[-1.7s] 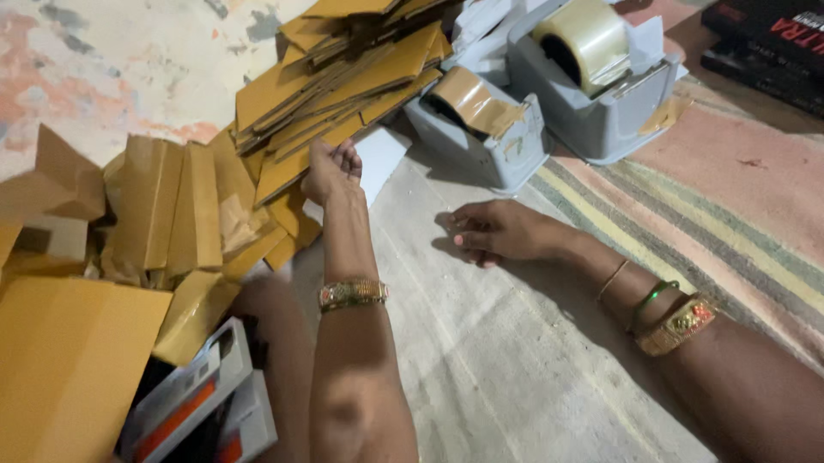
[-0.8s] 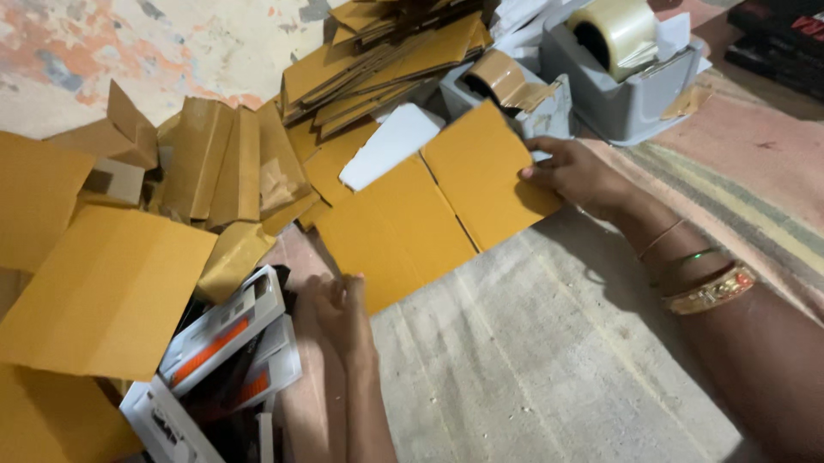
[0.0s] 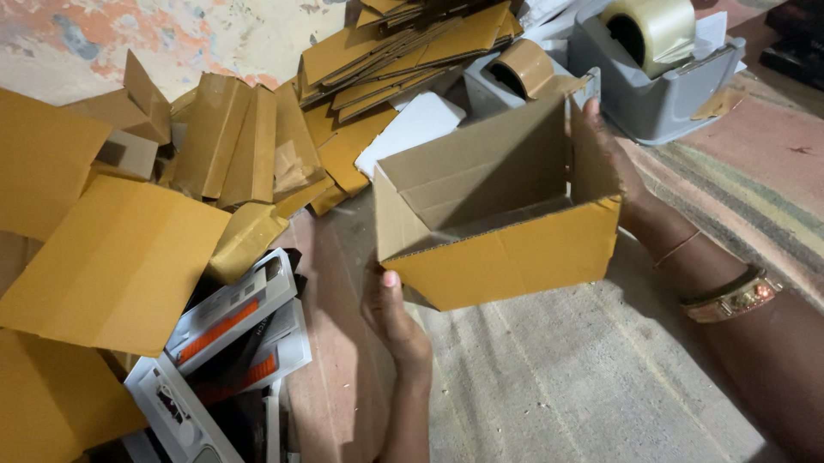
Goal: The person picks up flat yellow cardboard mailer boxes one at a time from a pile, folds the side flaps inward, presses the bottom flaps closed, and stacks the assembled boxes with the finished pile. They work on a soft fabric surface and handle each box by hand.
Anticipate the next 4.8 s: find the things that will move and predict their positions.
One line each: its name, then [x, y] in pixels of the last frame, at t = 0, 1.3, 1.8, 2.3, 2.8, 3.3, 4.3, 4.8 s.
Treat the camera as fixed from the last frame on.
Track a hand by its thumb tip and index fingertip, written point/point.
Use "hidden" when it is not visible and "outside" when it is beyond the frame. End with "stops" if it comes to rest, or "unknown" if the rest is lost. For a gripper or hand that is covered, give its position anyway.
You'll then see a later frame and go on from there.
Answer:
yellow cardboard mailer box: [496, 212] [510, 240] stops
left hand: [389, 277]/[399, 254] [457, 296]/[430, 243] [438, 282]/[435, 273] [421, 264]/[393, 243] [420, 265]/[394, 241] [419, 266]/[397, 244] [421, 262]/[409, 253] [421, 260]/[411, 251]
right hand: [592, 97]/[534, 103] [534, 198]/[526, 129] [539, 196]/[527, 114] [556, 175]/[530, 171] [604, 137]/[596, 157] [591, 176]/[586, 176] [565, 198]/[541, 177] [566, 202]/[536, 177]

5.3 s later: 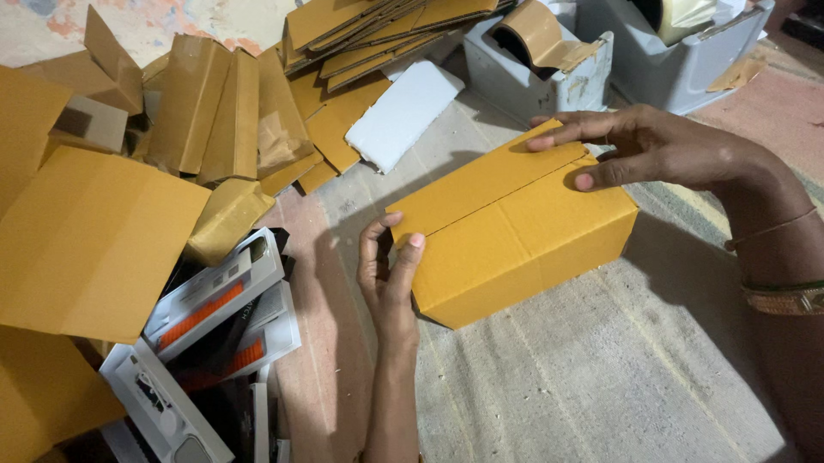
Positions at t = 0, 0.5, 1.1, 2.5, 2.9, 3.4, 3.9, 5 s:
left hand: [415, 239]/[401, 219] [413, 240]/[404, 221] [414, 242]/[403, 223] [415, 245]/[431, 231] [525, 258]/[460, 216] [570, 278]/[521, 193] [557, 278]/[477, 207] [528, 297]/[432, 227]
right hand: [571, 185]/[536, 147] [566, 164]/[537, 157] [522, 202]/[517, 171] [597, 177]/[597, 155] [587, 178]/[583, 142] [553, 188]/[569, 134] [572, 156]/[567, 138] [583, 166]/[559, 150]

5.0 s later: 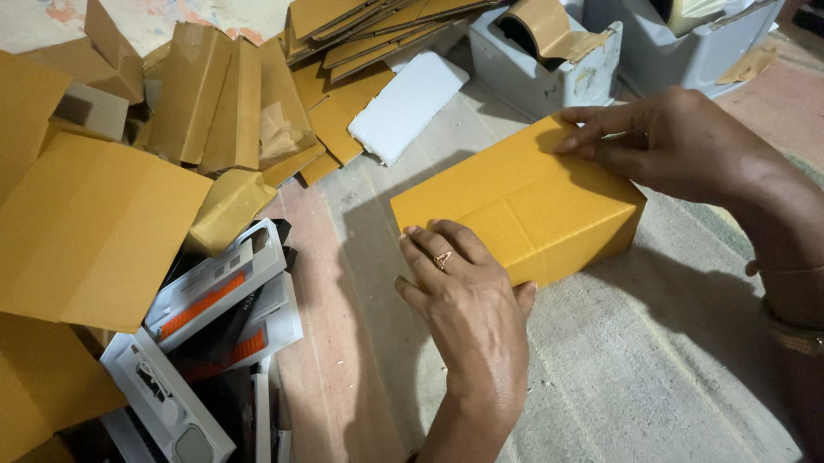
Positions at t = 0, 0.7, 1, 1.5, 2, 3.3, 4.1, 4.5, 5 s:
yellow cardboard mailer box: [518, 211] [518, 211] [518, 210] [518, 211] [518, 211] [488, 162] [503, 218] stops
left hand: [532, 290]/[436, 218] [532, 293]/[461, 198] [532, 294]/[462, 199] [532, 291]/[459, 199] [547, 289]/[457, 202] [468, 294]/[432, 241] [518, 329]/[490, 263] [453, 273]/[464, 280] [455, 266]/[424, 248]
right hand: [590, 158]/[565, 141] [594, 165]/[577, 155] [594, 162]/[576, 154] [594, 155]/[586, 139] [587, 154]/[580, 141] [635, 111]/[573, 64] [580, 181]/[550, 168] [582, 151]/[554, 153] [577, 157]/[572, 149]

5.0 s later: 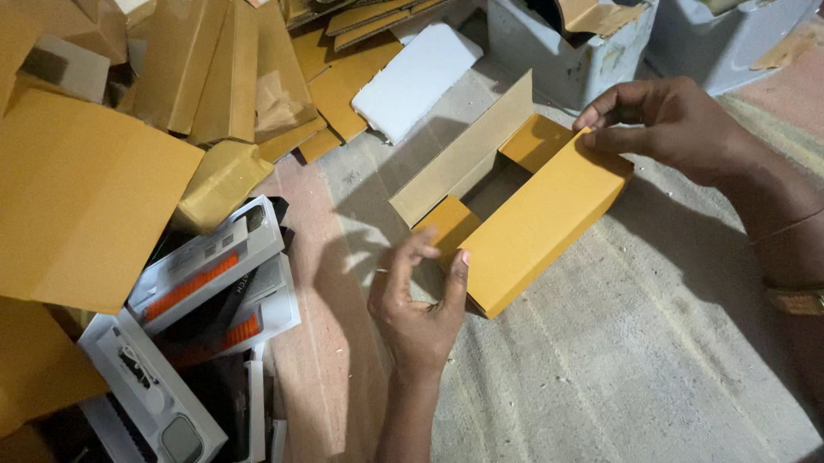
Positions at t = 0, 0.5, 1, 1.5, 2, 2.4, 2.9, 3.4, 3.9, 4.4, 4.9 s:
left hand: [465, 253]/[431, 232] [478, 263]/[388, 202] [475, 258]/[411, 217] [491, 265]/[446, 222] [468, 258]/[441, 227] [469, 258]/[438, 237] [454, 262]/[437, 255] [447, 262]/[435, 258] [451, 265]/[440, 261] [454, 269]/[426, 226] [442, 261]/[433, 245]
right hand: [595, 143]/[590, 134] [588, 161]/[567, 61] [571, 142]/[556, 62] [576, 156]/[542, 110] [569, 156]/[543, 116] [565, 160]/[532, 130] [555, 150]/[540, 149] [564, 139]/[538, 127] [562, 141]/[544, 120] [559, 146]/[557, 152] [578, 144]/[546, 111]

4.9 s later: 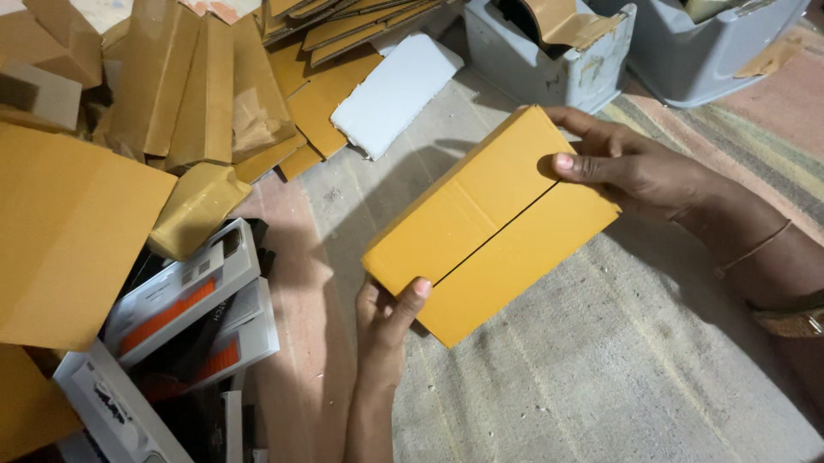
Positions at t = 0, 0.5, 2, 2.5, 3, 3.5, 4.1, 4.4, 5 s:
yellow cardboard mailer box: [492, 225] [496, 224] [490, 221] [488, 204] [480, 208] [488, 198] [498, 201] stops
left hand: [423, 283]/[415, 263] [428, 283]/[413, 250] [433, 264]/[377, 214] [577, 250]/[510, 127] [591, 226]/[526, 108] [537, 249]/[463, 142] [484, 279]/[386, 194] [440, 250]/[419, 211] [436, 235]/[426, 208]
right hand: [556, 162]/[526, 125] [554, 160]/[528, 96] [547, 130]/[519, 122] [557, 120]/[535, 102] [544, 116]/[525, 89] [541, 123]/[520, 102] [552, 119]/[524, 101] [567, 120]/[538, 104] [470, 235]/[440, 182]

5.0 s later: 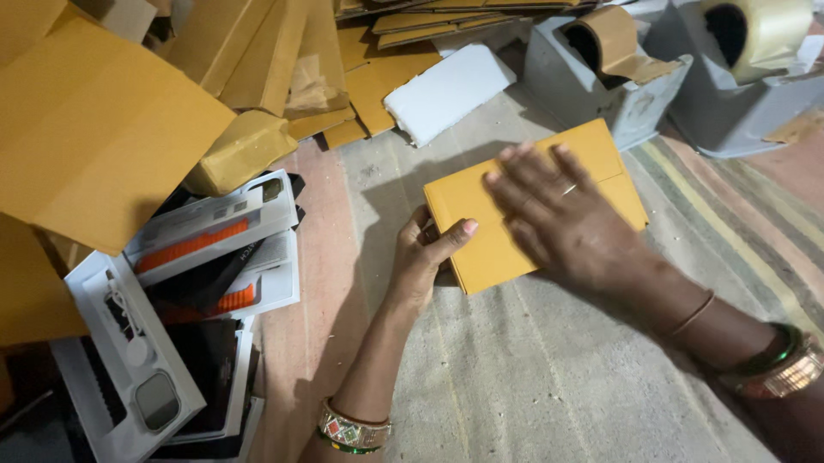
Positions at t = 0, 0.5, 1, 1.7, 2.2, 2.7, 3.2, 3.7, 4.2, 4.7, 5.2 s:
yellow cardboard mailer box: [533, 206] [533, 205] [533, 205] [527, 204] [523, 205] [516, 208] [515, 209] [520, 205] [523, 207] stops
left hand: [470, 224]/[458, 202] [468, 223]/[456, 201] [471, 230]/[457, 205] [470, 227]/[434, 187] [558, 273]/[492, 152] [614, 244]/[581, 129] [588, 250]/[526, 142] [467, 205]/[391, 182] [470, 210]/[408, 184] [479, 230]/[438, 171] [493, 218]/[411, 157]
right hand: [508, 227]/[489, 173] [501, 234]/[500, 148] [644, 123]/[592, 104] [611, 134]/[574, 123] [600, 136]/[569, 122] [600, 132]/[564, 116] [579, 131]/[548, 115] [589, 132]/[557, 112] [597, 130]/[566, 116] [611, 132]/[574, 113] [589, 131]/[563, 119]

